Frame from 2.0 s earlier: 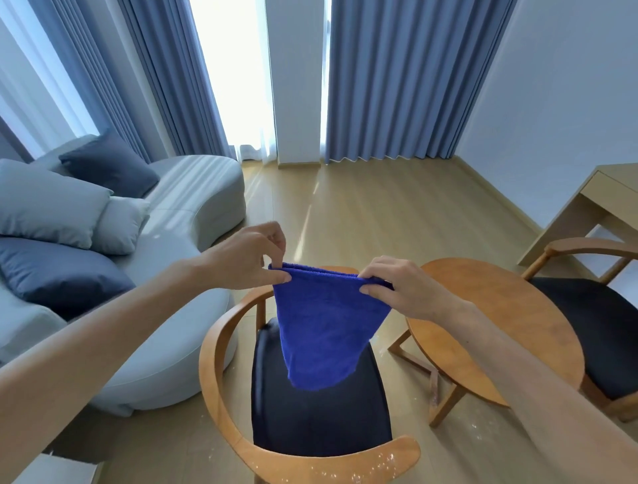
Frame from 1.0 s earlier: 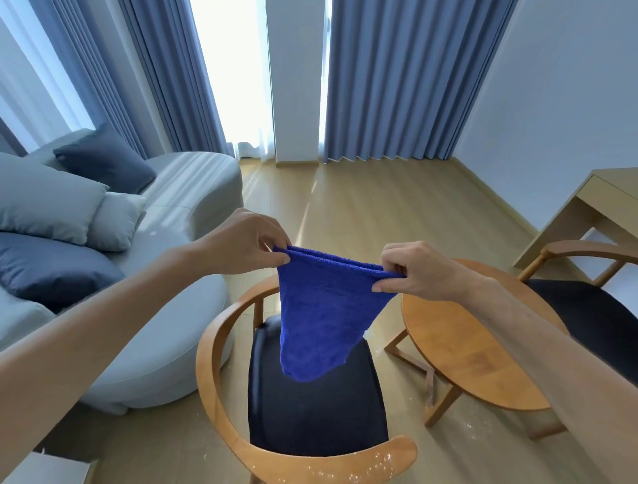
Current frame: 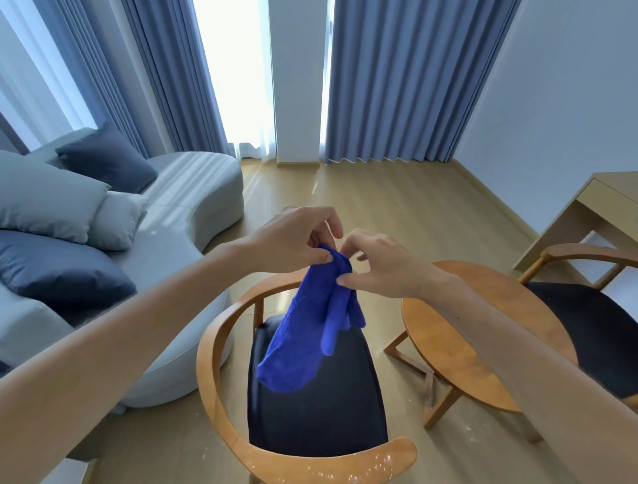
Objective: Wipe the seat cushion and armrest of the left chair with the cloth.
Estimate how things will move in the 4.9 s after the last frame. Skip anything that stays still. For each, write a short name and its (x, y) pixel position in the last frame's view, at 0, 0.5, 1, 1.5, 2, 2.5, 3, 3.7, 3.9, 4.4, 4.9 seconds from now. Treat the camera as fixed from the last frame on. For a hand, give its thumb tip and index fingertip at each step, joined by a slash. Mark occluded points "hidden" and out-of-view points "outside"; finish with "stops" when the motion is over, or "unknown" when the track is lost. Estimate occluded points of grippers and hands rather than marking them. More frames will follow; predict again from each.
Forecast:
blue cleaning cloth: (312, 317) (326, 322) (351, 300) (364, 299) (338, 313) (327, 329) (327, 302) (336, 291) (334, 299) (343, 288) (339, 306)
left hand: (329, 254)/(340, 238) (339, 254)/(337, 234) (331, 297)/(349, 278) (315, 293)/(316, 291) (314, 270)/(315, 263) (314, 276)/(327, 281) (284, 271)/(280, 266) (291, 262)/(294, 249) (300, 258)/(288, 262) (331, 273)/(329, 262) (338, 291)/(334, 271)
right hand: (338, 276)/(337, 260) (336, 256)/(341, 256) (370, 237)/(360, 237) (418, 259)/(409, 257) (393, 302)/(382, 305) (375, 331)/(364, 331) (390, 295)/(378, 297) (386, 271)/(372, 265) (372, 262)/(371, 267) (352, 275)/(348, 256) (347, 307)/(347, 276)

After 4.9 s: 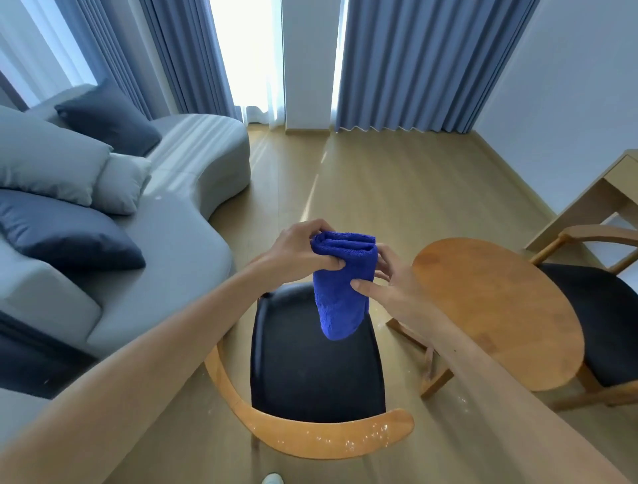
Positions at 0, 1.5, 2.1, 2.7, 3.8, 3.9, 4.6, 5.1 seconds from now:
blue cleaning cloth: (344, 280) (243, 390) (327, 428) (399, 423) (360, 425) (322, 429) (294, 428) (283, 415)
left hand: (344, 265)/(340, 244) (215, 365)/(217, 363) (266, 391)/(258, 395) (279, 394)/(269, 388) (277, 395)/(270, 391) (276, 393)/(270, 390) (299, 430)/(295, 406) (280, 428)/(292, 413)
right hand: (353, 282)/(354, 250) (212, 397)/(238, 377) (323, 440)/(325, 417) (393, 404)/(403, 390) (349, 420)/(359, 406) (303, 431)/(314, 412) (312, 413)/(313, 393) (347, 411)/(345, 416)

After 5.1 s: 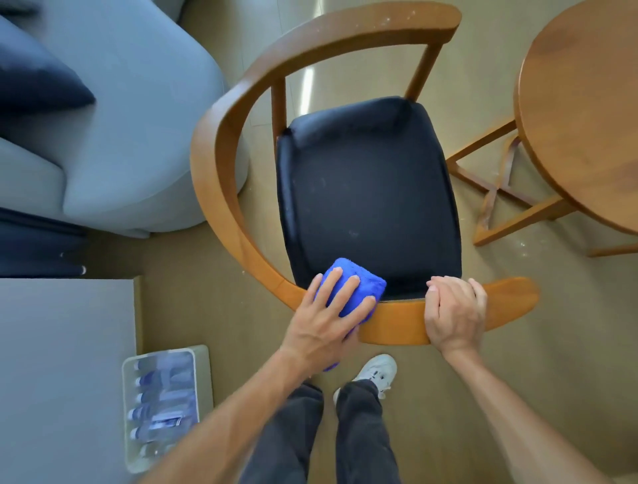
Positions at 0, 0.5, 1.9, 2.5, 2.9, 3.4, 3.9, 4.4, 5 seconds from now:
blue cleaning cloth: (349, 296) (317, 290) (255, 259) (222, 167) (209, 156) (179, 138) (243, 76) (397, 21) (295, 35)
left hand: (348, 314)/(362, 294) (340, 311)/(337, 289) (280, 267)/(281, 253) (230, 169)/(247, 154) (225, 161)/(211, 137) (170, 145)/(158, 123) (226, 71)/(222, 82) (255, 67)/(247, 88) (256, 64)/(249, 80)
right hand: (441, 286)/(431, 289) (439, 286)/(431, 293) (416, 283)/(419, 276) (291, 273)/(297, 277) (240, 215)/(235, 177) (195, 146)/(186, 121) (237, 76)/(239, 75) (394, 9)/outside (281, 33)/(290, 19)

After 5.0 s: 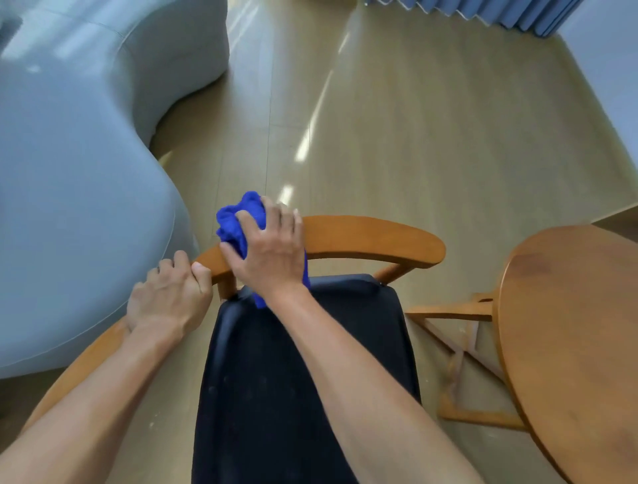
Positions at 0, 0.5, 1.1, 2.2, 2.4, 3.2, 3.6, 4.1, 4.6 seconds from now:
blue cleaning cloth: (251, 237) (386, 236) (407, 243) (399, 328) (389, 323) (331, 376) (292, 400) (231, 346) (307, 445)
left hand: (193, 262)/(182, 274) (195, 262)/(183, 271) (195, 260)/(181, 271) (300, 227)/(281, 220) (300, 228)/(281, 222) (306, 235)/(290, 211) (320, 441)/(294, 400) (242, 373)/(234, 341) (282, 478)/(301, 448)
right hand: (232, 237)/(250, 218) (378, 226)/(390, 211) (404, 236)/(413, 222) (409, 311)/(408, 311) (390, 310)/(390, 305) (320, 393)/(323, 374) (359, 393)/(361, 370) (354, 397)/(364, 372) (355, 399)/(367, 371)

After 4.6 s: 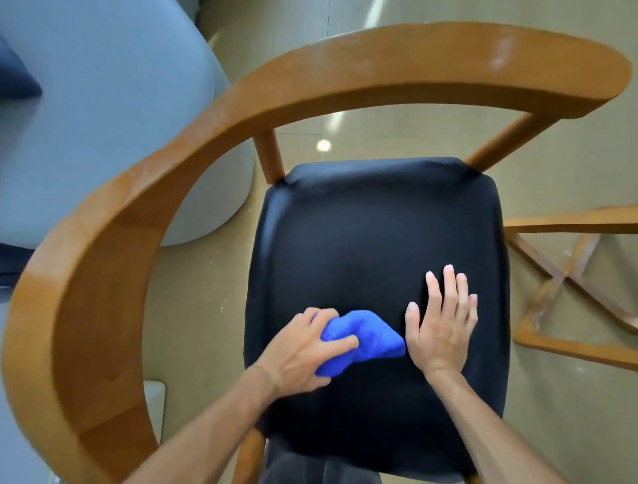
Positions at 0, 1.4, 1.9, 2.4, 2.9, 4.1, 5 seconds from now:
blue cleaning cloth: (357, 339) (352, 294) (311, 307) (424, 247) (385, 221) (489, 253) (329, 214)
left hand: (328, 366)/(350, 341) (396, 321)/(384, 282) (283, 277)/(284, 242) (281, 278)/(283, 243) (274, 281)/(283, 246) (356, 321)/(336, 255) (355, 324)/(333, 262)
right hand: (419, 301)/(438, 274) (408, 293)/(417, 266) (328, 343)/(310, 328) (420, 262)/(413, 239) (386, 235)/(377, 213) (498, 258)/(481, 242) (311, 247)/(323, 209)

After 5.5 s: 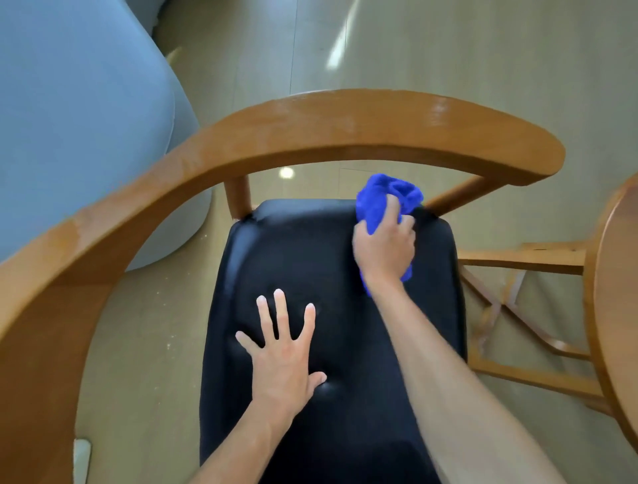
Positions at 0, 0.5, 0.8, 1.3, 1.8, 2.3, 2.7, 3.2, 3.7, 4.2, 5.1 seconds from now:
blue cleaning cloth: (384, 218) (423, 228) (353, 312) (416, 277) (368, 351) outside (513, 427) outside hidden hidden hidden
left hand: (326, 367)/(308, 300) (327, 369)/(310, 301) (316, 372)/(304, 304) (260, 370)/(269, 314) (224, 358)/(257, 318) (286, 395)/(273, 317) (280, 395)/(273, 320) outside unknown
right hand: (365, 223)/(391, 196) (420, 218)/(438, 197) (350, 343)/(356, 306) (396, 287)/(413, 256) (367, 366)/(370, 332) outside (516, 463)/(491, 413) unknown

